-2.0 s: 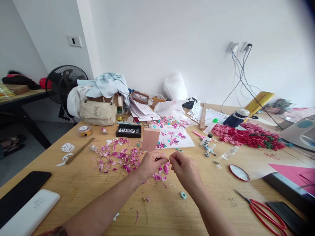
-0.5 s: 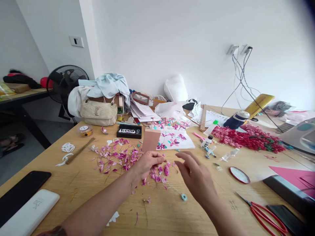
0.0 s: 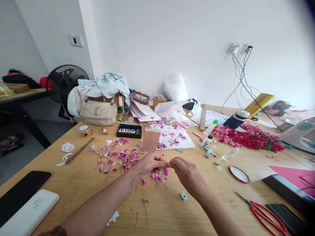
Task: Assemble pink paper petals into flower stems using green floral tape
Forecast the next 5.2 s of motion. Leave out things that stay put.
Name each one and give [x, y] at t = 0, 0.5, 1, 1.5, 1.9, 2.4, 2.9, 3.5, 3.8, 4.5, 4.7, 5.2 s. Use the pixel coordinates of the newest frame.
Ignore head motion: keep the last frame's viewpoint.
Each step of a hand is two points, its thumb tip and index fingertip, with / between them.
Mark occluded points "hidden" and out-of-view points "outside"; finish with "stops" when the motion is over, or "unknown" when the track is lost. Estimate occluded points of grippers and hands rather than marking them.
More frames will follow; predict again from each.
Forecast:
left hand: [170, 163]/[167, 168] [167, 159]/[164, 164] [170, 164]/[168, 169] [169, 160]/[170, 162] [168, 160]/[168, 164] [168, 161]/[166, 164] [171, 163]/[169, 168] [169, 162]/[166, 165] [170, 164]/[167, 168] [170, 161]/[167, 165] [168, 161]/[166, 163] [172, 165]/[169, 169]
right hand: [174, 164]/[170, 168] [176, 163]/[172, 157] [174, 164]/[171, 169] [173, 159]/[171, 166] [175, 159]/[173, 164] [175, 166]/[167, 160] [172, 161]/[172, 168] [174, 167]/[166, 161] [173, 163]/[171, 169] [177, 158]/[177, 163] [178, 165]/[174, 161] [174, 163]/[172, 169]

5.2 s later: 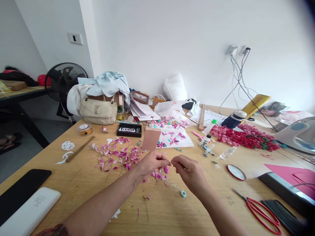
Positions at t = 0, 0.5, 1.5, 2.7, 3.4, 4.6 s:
thin wire stem with teal leaf: [170, 163] [168, 160] [168, 161] [166, 157] [166, 159] [161, 151]
left hand: [172, 163]/[169, 167] [169, 160]/[166, 163] [170, 162]/[166, 165] [167, 158]/[167, 161] [167, 160]/[165, 162] [163, 153]/[161, 156]
right hand: [174, 161]/[172, 166] [177, 165]/[172, 158] [176, 164]/[171, 157] [168, 156]/[169, 163] [169, 159]/[167, 162] [171, 151]/[170, 148]

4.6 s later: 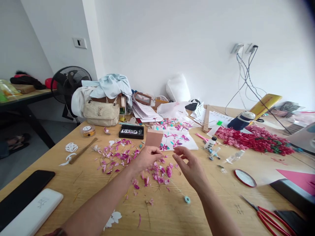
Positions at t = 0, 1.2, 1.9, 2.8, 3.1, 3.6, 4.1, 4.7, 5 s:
thin wire stem with teal leaf: [163, 155] [165, 158] [168, 159] [167, 160] [166, 158] [167, 161] [167, 159] [166, 157] [166, 156]
left hand: [165, 156]/[163, 159] [166, 159]/[164, 161] [167, 160]/[167, 166] [167, 161]/[168, 166] [167, 160]/[164, 162] [168, 164]/[165, 166] [165, 159]/[166, 164] [166, 158]/[167, 160] [166, 157]/[164, 160]
right hand: [174, 155]/[173, 151] [173, 162]/[168, 157] [171, 159]/[172, 165] [169, 159]/[172, 166] [174, 160]/[171, 153] [171, 162]/[169, 165] [170, 160]/[173, 167] [168, 157]/[170, 165] [173, 156]/[172, 158]

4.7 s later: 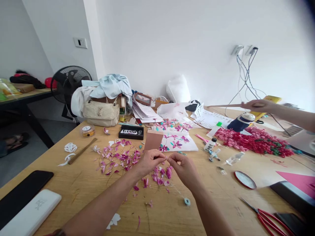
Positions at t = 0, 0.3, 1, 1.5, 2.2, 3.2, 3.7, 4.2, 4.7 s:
thin wire stem with teal leaf: [166, 158] [166, 157] [168, 162] [166, 158] [167, 158] [166, 160] [167, 160] [169, 164] [168, 161]
right hand: [168, 158]/[170, 166] [173, 157]/[172, 159] [171, 160]/[171, 165] [174, 162]/[170, 157] [175, 158]/[174, 158] [175, 162]/[170, 158] [175, 160]/[178, 167] [173, 163]/[171, 166] [177, 159]/[176, 158]

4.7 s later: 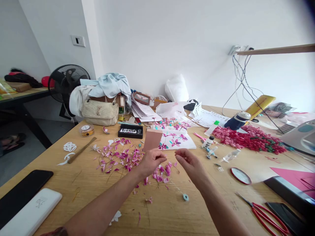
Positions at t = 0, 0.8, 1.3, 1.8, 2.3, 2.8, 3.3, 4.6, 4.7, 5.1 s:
thin wire stem with teal leaf: [167, 158] [168, 159] [170, 162] [169, 161] [169, 162] [164, 151] [171, 160] [177, 165] [177, 165] [175, 175]
left hand: [167, 159]/[166, 163] [167, 160]/[168, 163] [169, 162]/[169, 166] [168, 161]/[167, 163] [169, 162]/[169, 165] [165, 150]/[165, 157] [172, 155]/[171, 161] [179, 166]/[176, 170] [178, 168]/[175, 171] [178, 177]/[174, 179]
right hand: [176, 156]/[174, 156] [175, 157]/[175, 157] [172, 160]/[176, 167] [173, 159]/[172, 163] [172, 163]/[171, 161] [185, 165]/[185, 172] [175, 169]/[174, 170] [189, 164]/[190, 166] [192, 164]/[193, 165] [215, 165]/[214, 166]

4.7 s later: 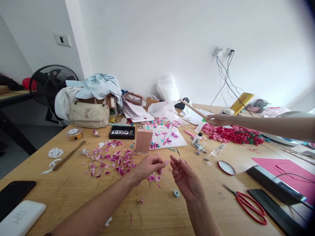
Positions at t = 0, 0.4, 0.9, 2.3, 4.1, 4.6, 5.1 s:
red-handled scissors: [247, 204] [247, 204] [247, 204] [247, 204] hidden hidden [199, 188]
thin wire stem with teal leaf: [166, 163] [165, 173] [188, 158] [163, 160] [147, 144] stops
left hand: [167, 165]/[165, 169] [168, 175]/[164, 176] [172, 162]/[174, 163] [162, 157]/[163, 162] [146, 144]/[147, 148] stops
right hand: [180, 161]/[181, 162] [201, 160]/[200, 161] [188, 166]/[187, 168] [167, 166]/[167, 171] unknown

